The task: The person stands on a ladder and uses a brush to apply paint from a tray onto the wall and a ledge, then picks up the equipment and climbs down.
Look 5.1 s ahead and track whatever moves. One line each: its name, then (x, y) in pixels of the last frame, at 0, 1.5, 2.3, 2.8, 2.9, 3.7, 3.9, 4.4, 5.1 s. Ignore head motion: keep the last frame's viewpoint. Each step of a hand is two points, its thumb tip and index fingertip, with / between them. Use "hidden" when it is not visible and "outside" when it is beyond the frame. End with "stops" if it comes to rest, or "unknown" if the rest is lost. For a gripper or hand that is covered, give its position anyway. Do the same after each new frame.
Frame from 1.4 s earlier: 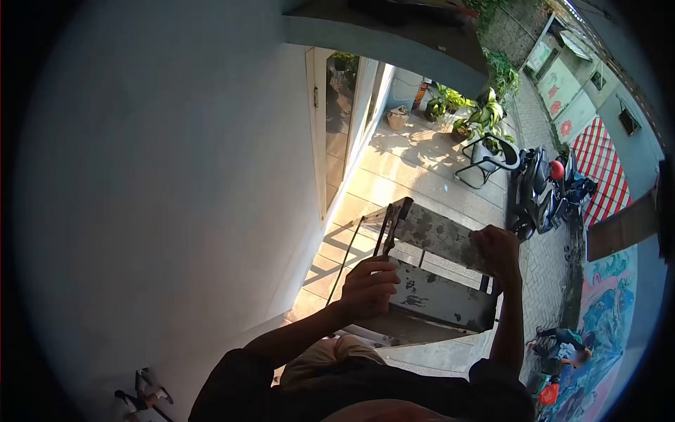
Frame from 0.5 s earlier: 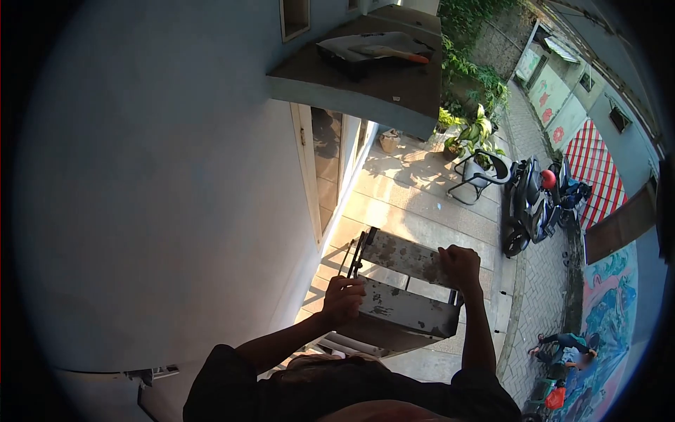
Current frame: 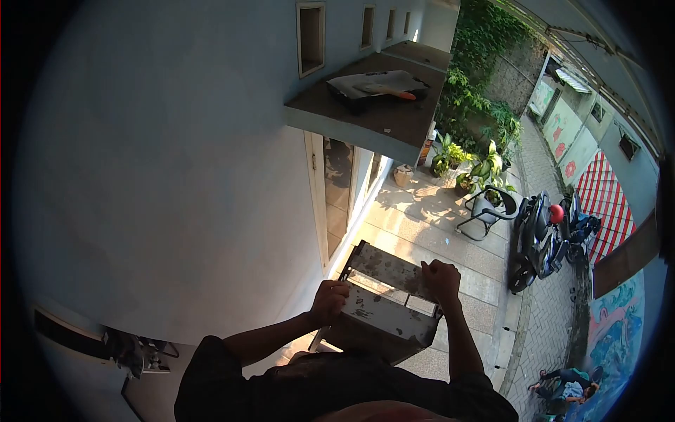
paintbrush with orange-tipped handle: (382, 90) (382, 90) (382, 70) (399, 64) (400, 66) (399, 63) (384, 63) (386, 66) (421, 74)
left hand: (343, 301)/(343, 302) (399, 257)/(399, 252) (411, 271)/(407, 261) stops
right hand: (423, 265)/(430, 272) (443, 214)/(447, 205) (395, 68)/(394, 62) (399, 48)/(403, 51) (396, 48)/(402, 48) (406, 52)/(406, 52) (386, 54)/(387, 51) (388, 57)/(389, 54) (430, 79)/(436, 76)

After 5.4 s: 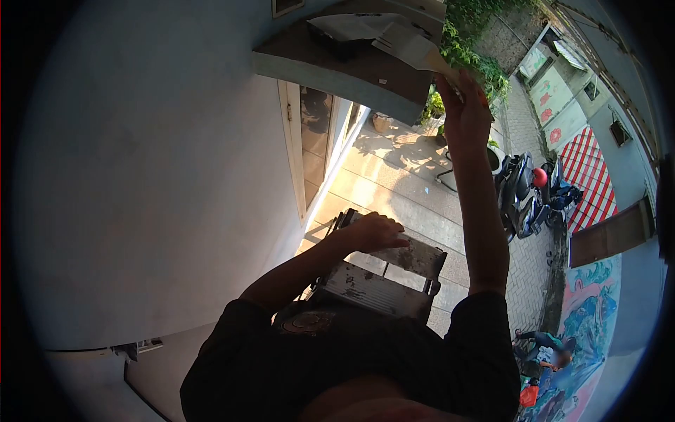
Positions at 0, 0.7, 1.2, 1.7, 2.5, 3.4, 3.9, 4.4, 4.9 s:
paintbrush with orange-tipped handle: (432, 61) (359, 134) (322, 117) (384, 144) (390, 131) (423, 159) (382, 156) (332, 68) (265, 76)
left hand: (406, 246)/(398, 231) (403, 241)/(403, 231) (400, 243)/(401, 233) (404, 245)/(402, 231) (407, 246)/(399, 233) (407, 247)/(397, 236) (373, 182)/(390, 175) (372, 229)/(378, 228) (382, 237)/(384, 237)
right hand: (466, 78)/(460, 73) (368, 154)/(362, 147) (323, 134)/(325, 114) (384, 167)/(391, 146) (392, 147)/(397, 132) (423, 176)/(429, 161) (380, 188)/(389, 172) (371, 79)/(372, 64) (278, 73)/(274, 62)

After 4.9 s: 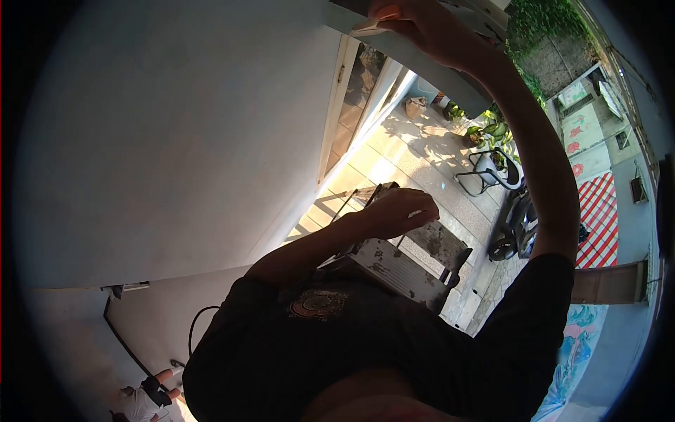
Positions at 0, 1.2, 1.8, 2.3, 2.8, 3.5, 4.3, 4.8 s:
paintbrush with orange-tipped handle: (364, 23) (327, 19) (407, 109) (415, 100) (402, 79) (426, 87) (458, 115) (397, 71)
left hand: (434, 217)/(432, 218) (429, 230)/(425, 231) (429, 232)/(424, 231) stops
right hand: (382, 24)/(379, 13) (351, 36)/(347, 28) (408, 124)/(415, 125) (410, 117)/(417, 117) (401, 103)/(407, 103) (427, 115)/(429, 114) (451, 140)/(453, 140) (406, 103)/(408, 103)

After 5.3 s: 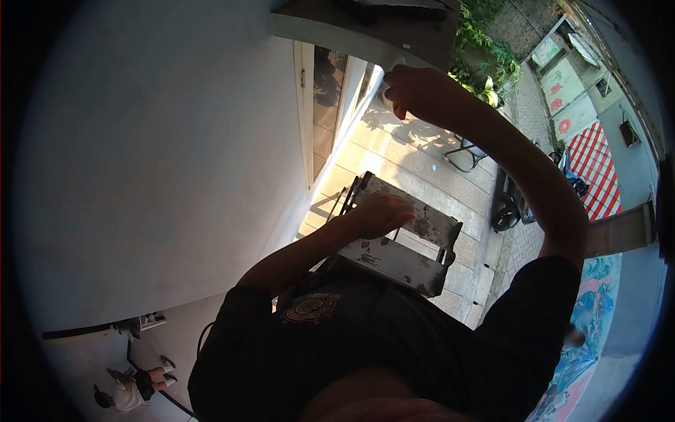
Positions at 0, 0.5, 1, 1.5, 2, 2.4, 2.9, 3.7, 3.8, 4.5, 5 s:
paintbrush with orange-tipped handle: (394, 80) (390, 94) (424, 110) (436, 114) (437, 99) (447, 118) (440, 117) (456, 112) (458, 117) (426, 113) (464, 129)
right hand: (402, 110)/(407, 109) (401, 126)/(405, 122) (432, 140)/(435, 139) (442, 135)/(434, 128) (431, 104)/(440, 102) (443, 120)/(454, 120) (438, 115)/(448, 116) (452, 113)/(460, 115) (458, 116)/(466, 119) (421, 116)/(429, 115) (460, 130)/(468, 132)

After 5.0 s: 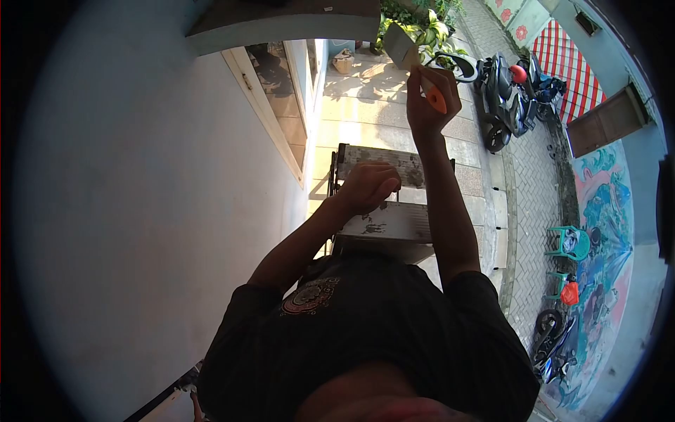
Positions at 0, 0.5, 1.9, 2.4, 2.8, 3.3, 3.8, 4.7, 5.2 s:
paintbrush with orange-tipped handle: (416, 66) (379, 57) (369, 44) (392, 47) (422, 57) (309, 57) (319, 42) (274, 43) (314, 35)
left hand: (398, 179)/(392, 186) (392, 179)/(387, 187) (388, 175)/(383, 182) (389, 176)/(384, 183) (391, 177)/(386, 185) (389, 179)/(382, 185) (382, 179)/(375, 186) stops
right hand: (412, 69)/(421, 68) (376, 61)/(383, 57) (369, 45)/(373, 44) (395, 48)/(399, 46) (428, 57)/(429, 57) (309, 64)/(313, 57) (319, 49)/(324, 44) (271, 51)/(276, 46) (315, 37)/(321, 35)

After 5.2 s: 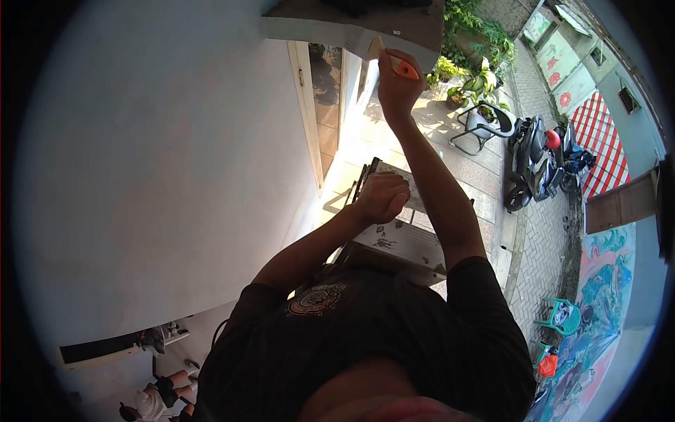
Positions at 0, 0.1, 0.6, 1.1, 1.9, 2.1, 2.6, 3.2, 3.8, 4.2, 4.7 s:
paintbrush with orange-tipped handle: (381, 52) (386, 54) (413, 65) (467, 97) (375, 58) (431, 85) (375, 65) (473, 115) (447, 136) (440, 138) (442, 139)
left hand: (407, 195)/(398, 200) (406, 195)/(398, 200) (406, 194)/(397, 201) (406, 195)/(397, 201) (405, 197)/(398, 202) (406, 196)/(398, 202) (404, 196)/(395, 203) (409, 197)/(398, 203) (423, 209)/(418, 196) (418, 210)/(414, 186) (419, 210)/(413, 179)
right hand: (381, 54)/(387, 53) (386, 56)/(392, 56) (412, 67)/(417, 66) (467, 102)/(473, 100) (373, 64)/(378, 60) (428, 87)/(434, 84) (375, 72)/(381, 68) (472, 121)/(478, 120) (449, 140)/(453, 138) (440, 142)/(444, 139) (441, 142)/(448, 139)

